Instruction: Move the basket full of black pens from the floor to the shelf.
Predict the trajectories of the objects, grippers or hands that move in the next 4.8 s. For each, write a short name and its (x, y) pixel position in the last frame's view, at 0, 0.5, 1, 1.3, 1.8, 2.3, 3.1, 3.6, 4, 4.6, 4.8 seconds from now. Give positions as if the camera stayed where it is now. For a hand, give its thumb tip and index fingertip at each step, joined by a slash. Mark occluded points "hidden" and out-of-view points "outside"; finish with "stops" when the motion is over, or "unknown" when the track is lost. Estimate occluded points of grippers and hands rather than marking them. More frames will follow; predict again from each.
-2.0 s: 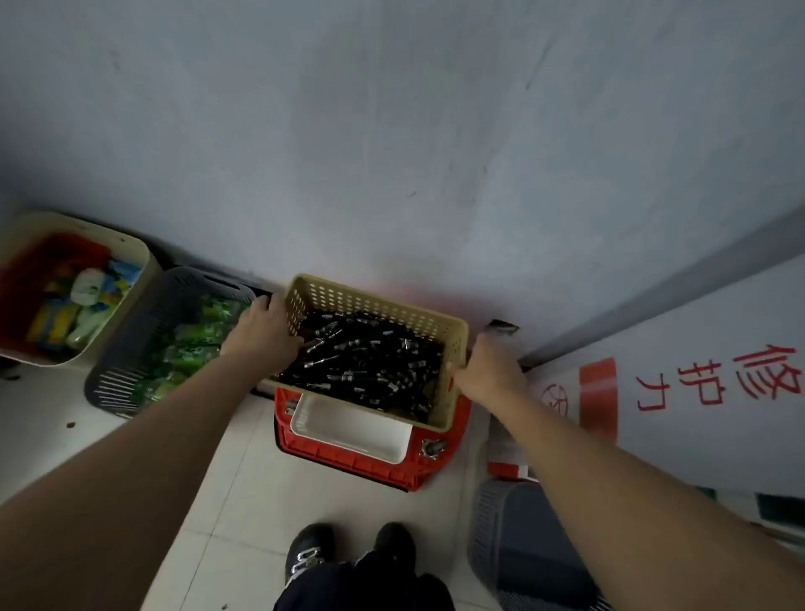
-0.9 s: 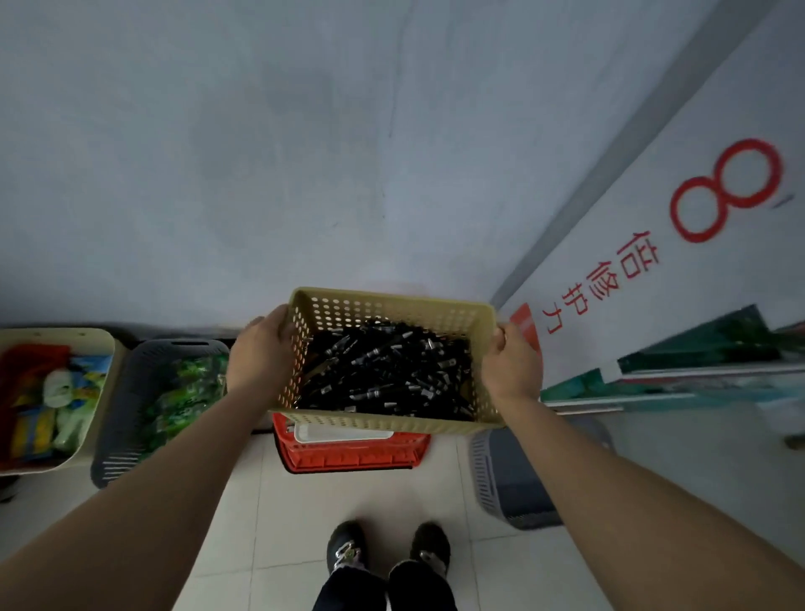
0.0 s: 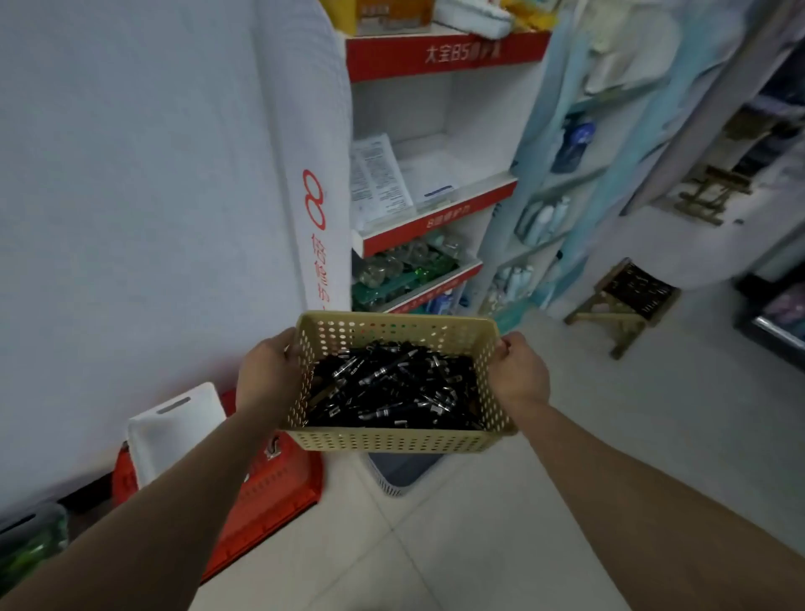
yellow perforated basket of pens: (396, 382) (562, 373) (764, 394) outside outside outside outside outside outside outside outside
left hand: (296, 340)/(304, 333) (485, 300)/(487, 295) (688, 311)/(684, 304) (791, 317)/(788, 310) outside outside outside outside outside outside outside
right hand: (505, 339)/(502, 346) (697, 378)/(687, 387) outside outside outside outside outside outside outside unknown

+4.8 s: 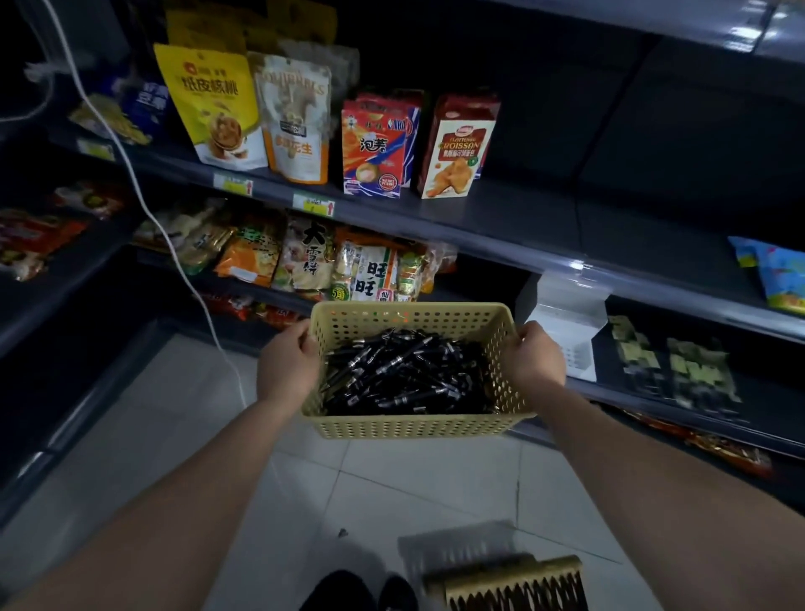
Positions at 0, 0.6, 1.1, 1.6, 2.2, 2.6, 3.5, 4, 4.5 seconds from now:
yellow perforated basket of pens: (414, 370) (398, 314) (403, 306) (421, 309) (433, 321) (443, 320) (456, 311) (457, 310) (473, 306)
left hand: (308, 333)/(314, 322) (319, 288)/(318, 280) (330, 289)/(327, 282) (353, 303)/(350, 299) (371, 317)/(375, 314) (389, 315)/(392, 308) (417, 304)/(414, 293) (423, 308)/(424, 300) (456, 313)/(455, 306)
right hand: (516, 337)/(516, 341) (481, 296)/(484, 298) (476, 288)/(478, 289) (482, 287)/(485, 285) (485, 292)/(485, 286) (488, 288)/(488, 283) (492, 277)/(498, 275) (481, 284)/(491, 277) (492, 296)/(506, 287)

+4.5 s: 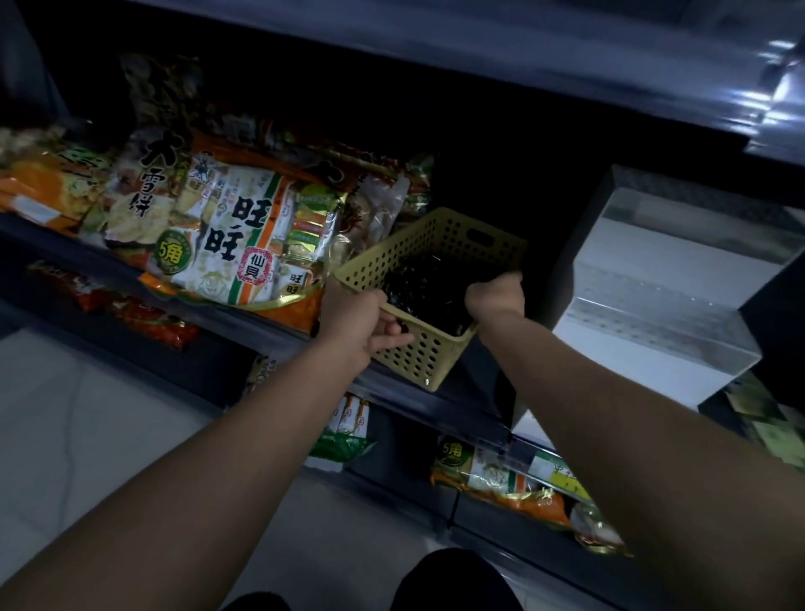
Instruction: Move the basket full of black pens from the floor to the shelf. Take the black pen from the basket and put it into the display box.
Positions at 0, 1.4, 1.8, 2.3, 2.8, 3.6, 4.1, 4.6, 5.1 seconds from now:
yellow perforated basket of pens: (425, 292) (477, 313) (475, 303) (457, 302) stops
bunch of black pens: hidden hidden hidden hidden (417, 234) (459, 251) (446, 241) (453, 242) (454, 261)
left hand: (382, 301)/(382, 286) (432, 297)/(426, 278) (453, 301)/(426, 283) (459, 299)/(437, 280) (450, 273)/(433, 255) (456, 196)/(446, 189) (471, 229)/(471, 229) (478, 218)/(481, 215) (487, 240)/(488, 237)
right hand: (473, 283)/(506, 274) (492, 328)/(498, 355) (476, 316)/(479, 332) (479, 317)/(483, 328) (479, 310)/(473, 319) (510, 239)/(466, 261) (503, 231)/(470, 234) (505, 238)/(465, 247) (508, 224)/(462, 237)

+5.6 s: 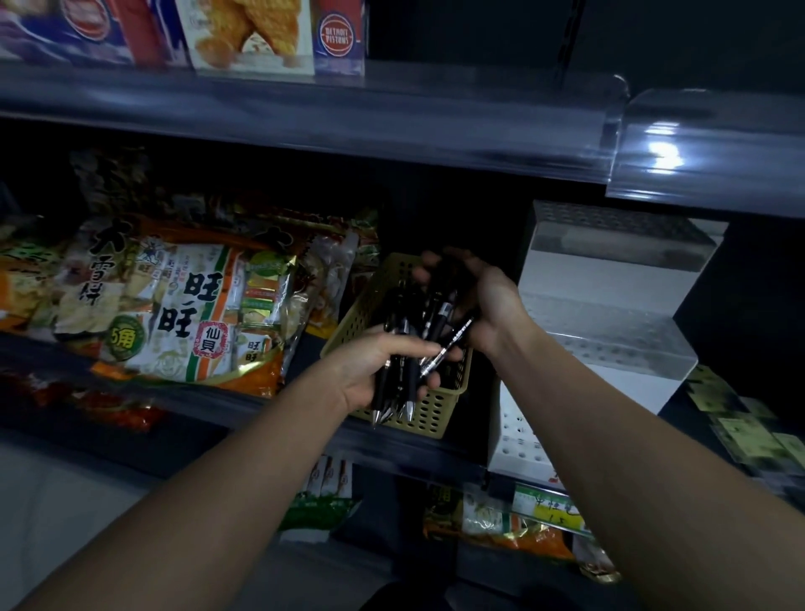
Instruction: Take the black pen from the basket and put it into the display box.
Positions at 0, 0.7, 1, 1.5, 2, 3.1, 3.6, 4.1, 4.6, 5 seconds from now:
bunch of black pens: (413, 343) (467, 392) (492, 407) (514, 418) (519, 416) (438, 361) (486, 371) (552, 382) (523, 318) (512, 326)
black click pen: hidden hidden hidden hidden hidden hidden (553, 389) (637, 375) (637, 396) (607, 370)
left hand: (445, 354)/(460, 351) (509, 394)/(520, 372) (541, 415)/(540, 381) (555, 438)/(549, 408) (556, 450)/(560, 425) (474, 339)/(486, 330) (529, 394)/(548, 353) (592, 378)/(595, 360) (565, 298)/(548, 298) (541, 304)/(537, 304)
right hand: (459, 255)/(437, 251) (477, 269)/(455, 280) (495, 298)/(466, 281) (509, 336)/(495, 331) (522, 310)/(515, 299) (471, 341)/(483, 361) (525, 348)/(526, 360) (606, 330)/(602, 345) (608, 346)/(596, 359) (586, 326)/(582, 336)

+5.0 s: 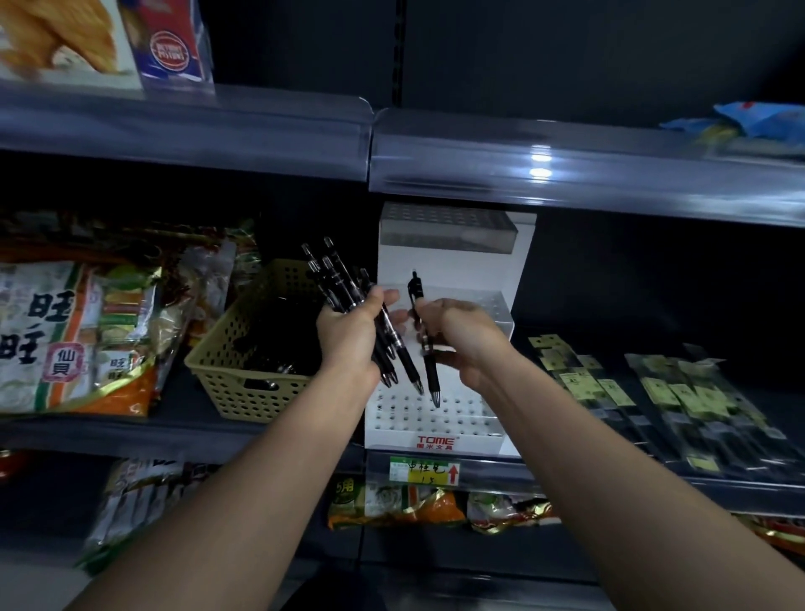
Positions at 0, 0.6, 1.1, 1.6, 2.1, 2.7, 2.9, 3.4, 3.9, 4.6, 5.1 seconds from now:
bunch of black pens: (360, 312) (376, 343) (368, 348) (365, 362) (359, 362) (353, 361) (354, 354) (360, 352) (365, 353) (372, 360) (371, 359)
black click pen: (424, 338) (417, 289) (403, 286) (405, 244) (391, 253) (389, 266) stops
black click pen: hidden hidden hidden hidden hidden hidden hidden (389, 331) (395, 309) (415, 248) (405, 249)
left hand: (381, 291)/(381, 291) (404, 313)/(408, 318) (393, 317)/(390, 320) (381, 327)/(387, 332) (378, 326)/(386, 332) (370, 323)/(382, 335) (374, 325)/(380, 326) (390, 323)/(395, 323) (388, 325)/(398, 325) (396, 347)/(400, 330) (398, 346)/(398, 329)
right hand: (417, 305)/(413, 313) (429, 262)/(410, 262) (396, 284)/(404, 278) (401, 252)/(408, 241) (384, 260)/(389, 256) (384, 273)/(389, 275) (387, 271)/(388, 278) (375, 287)/(378, 292) (385, 290)/(397, 285) (414, 230)/(422, 220) (394, 241)/(403, 229)

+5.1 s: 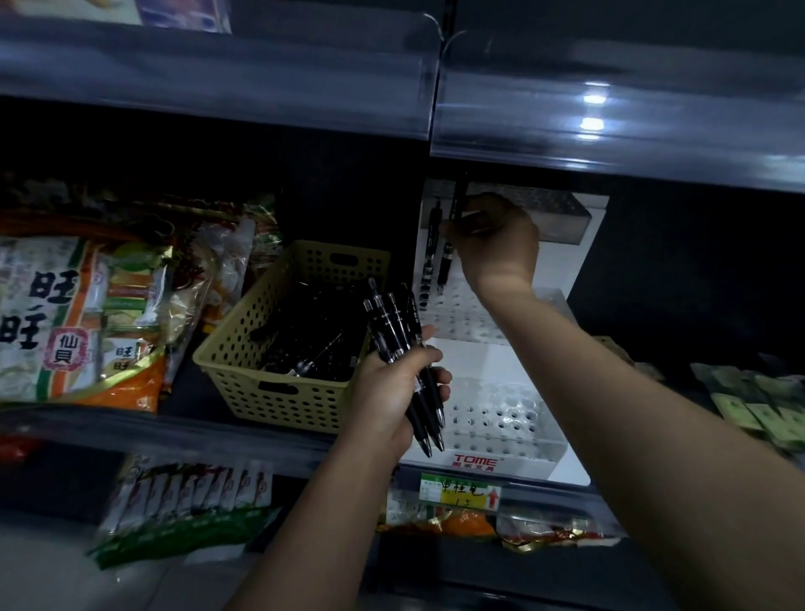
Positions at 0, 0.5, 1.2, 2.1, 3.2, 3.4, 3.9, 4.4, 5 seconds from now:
bunch of black pens: (406, 364) (407, 367) (399, 360) (417, 372) (414, 360) (410, 361) (417, 361) (423, 353) (433, 368)
black click pen: (450, 234) (446, 256) stops
black click pen: hidden hidden (431, 318) (476, 236) (462, 258) (462, 257) (470, 252) stops
black click pen: hidden hidden hidden hidden (430, 338) (428, 338) (452, 308) (453, 299) (494, 232)
left hand: (438, 351)/(438, 330) (444, 352)/(441, 339) (440, 333)/(440, 327) (445, 358)/(454, 341) (447, 335)/(445, 337) (444, 334)/(441, 335) (451, 330)/(454, 334) (453, 321)/(453, 325) (440, 319)/(455, 340)
right hand: (438, 225)/(450, 210) (441, 249)/(454, 243) (418, 290)/(428, 286) (466, 222)/(475, 228) (451, 256)/(471, 254) (449, 256)/(473, 251) (457, 252)/(454, 268) (448, 262)/(454, 258) (497, 198)/(502, 212)

